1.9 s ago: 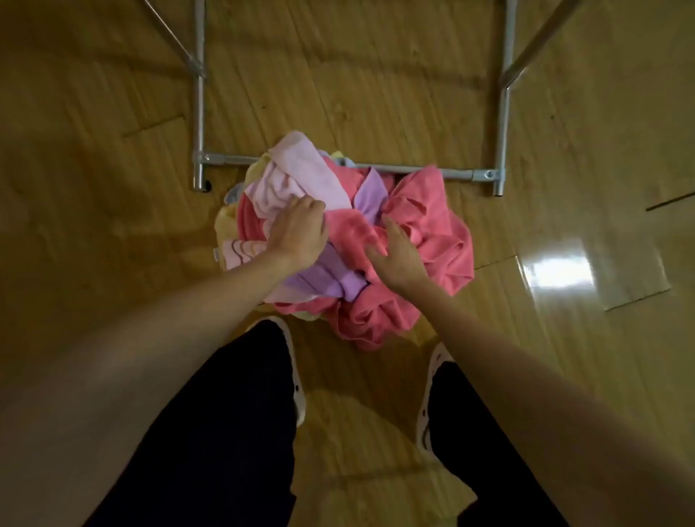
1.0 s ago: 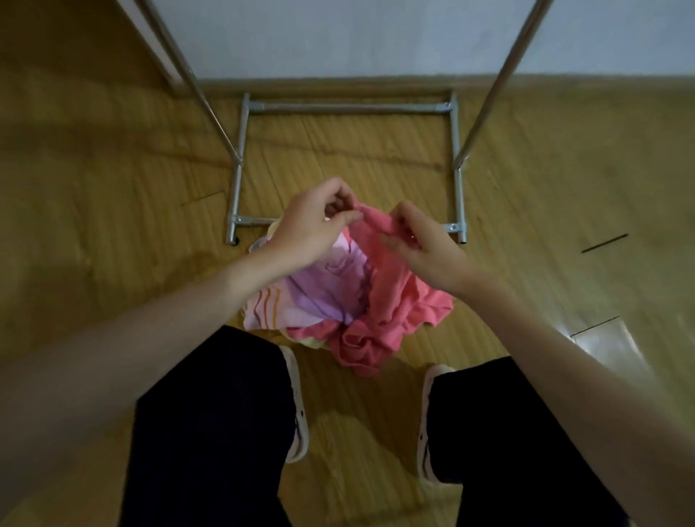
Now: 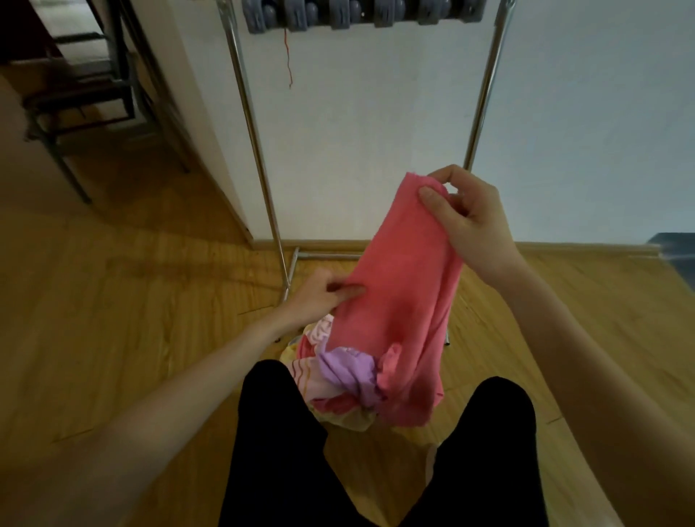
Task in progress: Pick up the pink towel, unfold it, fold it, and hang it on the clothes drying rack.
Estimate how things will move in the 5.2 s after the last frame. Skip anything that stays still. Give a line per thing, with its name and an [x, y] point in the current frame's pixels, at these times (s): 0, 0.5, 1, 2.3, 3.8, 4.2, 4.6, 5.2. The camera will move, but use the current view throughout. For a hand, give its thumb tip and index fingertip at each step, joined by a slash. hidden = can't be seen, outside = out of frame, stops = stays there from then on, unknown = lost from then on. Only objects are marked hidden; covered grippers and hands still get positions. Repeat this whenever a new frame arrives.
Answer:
pink towel: [400, 296] [388, 355] [353, 358] [365, 305] [415, 321] [408, 312] [418, 308] [421, 280]
left hand: [365, 290]/[369, 289] [341, 251]/[358, 253] [325, 234]/[328, 217] [313, 154]/[315, 157] [405, 262]/[403, 260] [421, 216]/[409, 213] [424, 205]/[402, 211] [427, 237]/[407, 110]
right hand: [421, 190]/[417, 194] [458, 286]/[462, 280] [402, 333]/[385, 318] [447, 203]/[443, 195] [457, 216]/[456, 209] [442, 218]/[441, 209] [434, 237]/[438, 197] [448, 174]/[452, 152]

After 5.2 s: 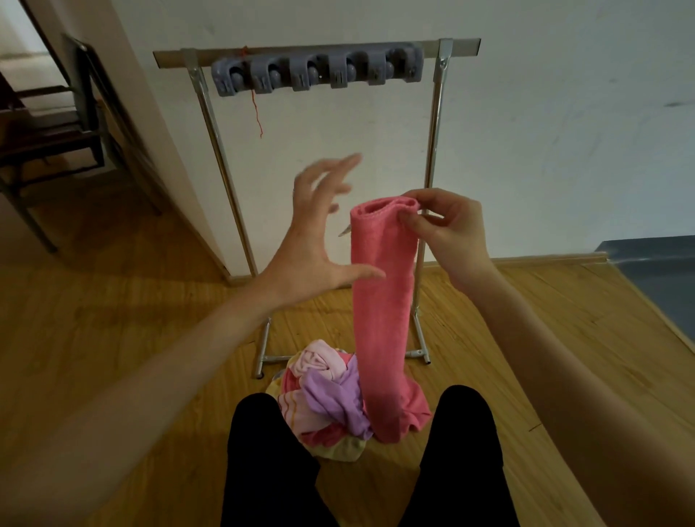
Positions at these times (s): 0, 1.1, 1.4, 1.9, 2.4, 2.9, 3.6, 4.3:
pink towel: [382, 310] [352, 309] [360, 298] [372, 296] [407, 268] [429, 165] [438, 16] [419, 58]
left hand: [386, 271]/[358, 169] [376, 284]/[366, 288] [390, 272]/[394, 275] [393, 268]/[383, 277] [372, 250]/[386, 255] [396, 175]/[415, 152] [396, 52]/[421, 3] [393, 95]/[415, 50]
right hand: [400, 215]/[401, 197] [418, 336]/[422, 315] [408, 292]/[394, 276] [399, 279]/[398, 280] [473, 256]/[465, 243] [475, 175]/[456, 170] [480, 37]/[472, 28] [453, 94]/[443, 77]

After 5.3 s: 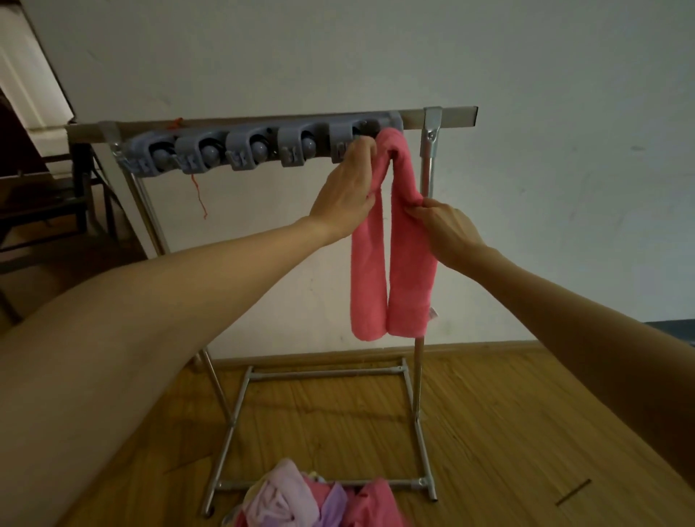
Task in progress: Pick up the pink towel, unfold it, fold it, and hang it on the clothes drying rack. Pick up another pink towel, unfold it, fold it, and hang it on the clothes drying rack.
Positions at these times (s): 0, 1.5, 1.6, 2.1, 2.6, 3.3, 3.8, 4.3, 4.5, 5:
pink towel: [375, 506] [375, 506] [375, 506] [375, 506] outside outside outside outside outside outside
left hand: [368, 183]/[374, 158] outside outside [333, 525]/[342, 517] [357, 502]/[355, 500] [362, 475]/[363, 481] [314, 491]/[308, 507] [225, 498]/outside [170, 476]/[160, 504] outside
right hand: [422, 219]/[400, 199] outside outside outside outside/[379, 522] [375, 509]/[358, 464] outside outside outside outside

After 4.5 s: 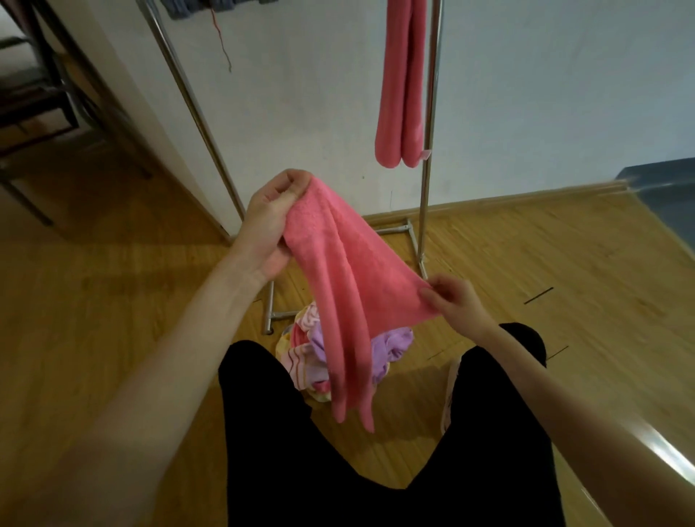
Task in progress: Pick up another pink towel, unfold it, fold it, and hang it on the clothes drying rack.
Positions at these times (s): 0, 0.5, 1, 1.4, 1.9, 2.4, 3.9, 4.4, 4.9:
pink towel: [353, 283] [365, 316] [378, 302] [369, 293] [376, 309] [380, 297] [381, 271] [396, 297] [396, 297]
left hand: [311, 175]/[313, 181] [313, 266]/[330, 258] [332, 230]/[330, 231] [376, 220]/[372, 224] [385, 216]/[381, 219] [386, 207]/[390, 212] [319, 206]/[316, 198] [347, 276]/[373, 272] [390, 268]/[380, 272]
right hand: [421, 293]/[424, 298] [423, 270]/[418, 282] [402, 237]/[397, 240] [399, 217]/[389, 213] [397, 215]/[383, 207] [397, 209]/[388, 197] [434, 189]/[419, 169] [430, 190]/[418, 167] [432, 205]/[424, 188]

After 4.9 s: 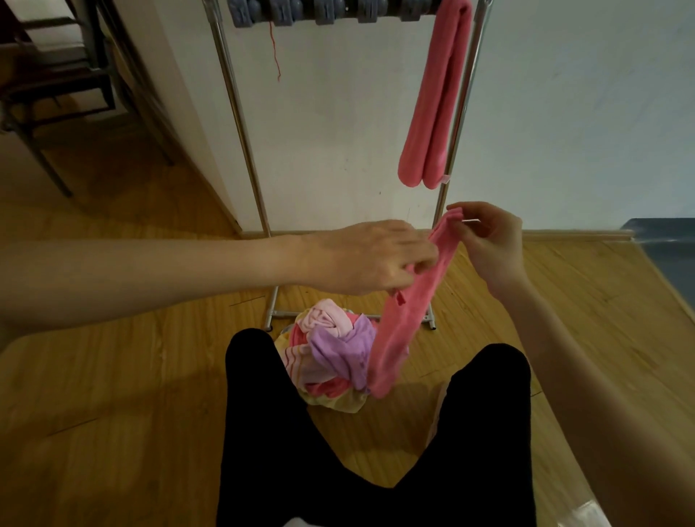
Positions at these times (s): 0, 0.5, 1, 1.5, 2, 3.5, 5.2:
pink towel: [407, 304] [397, 318] [394, 317] [402, 283] [407, 262] [421, 242] outside
left hand: [410, 273]/[399, 276] [418, 241]/[409, 241] [424, 235]/[411, 235] [443, 194]/[435, 181] [383, 304]/[381, 291] [457, 213]/[459, 214] outside
right hand: [452, 224]/[447, 207] [436, 231]/[437, 217] [431, 246]/[427, 227] [440, 205]/[444, 183] [437, 181]/[442, 160] [457, 232]/[449, 237] outside

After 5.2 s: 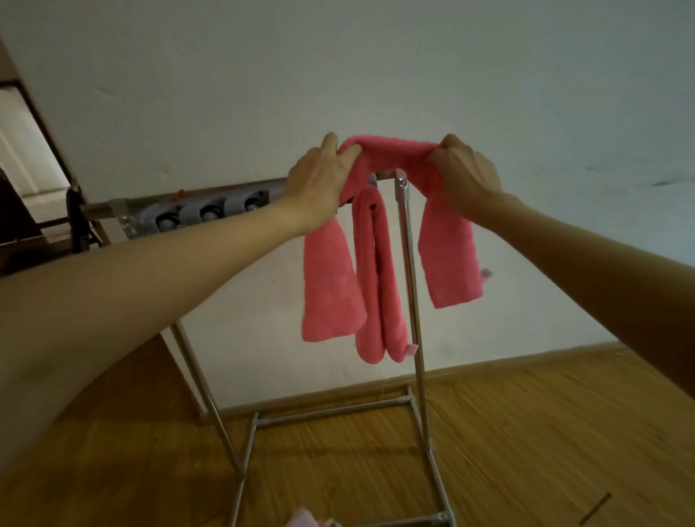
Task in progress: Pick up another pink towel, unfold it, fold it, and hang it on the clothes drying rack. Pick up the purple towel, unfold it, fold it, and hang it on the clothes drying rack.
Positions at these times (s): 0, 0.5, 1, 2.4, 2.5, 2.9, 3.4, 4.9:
pink towel: [389, 154] [378, 160] [372, 197] [403, 327] stops
left hand: [328, 183]/[353, 143] [332, 204]/[352, 154] [340, 240]/[363, 195] [349, 385]/[345, 372] [336, 422]/[335, 408] outside outside outside
right hand: [430, 170]/[433, 165] [425, 194]/[423, 200] [416, 234]/[413, 235] [407, 403]/[392, 367] [397, 442]/[385, 406] outside outside outside

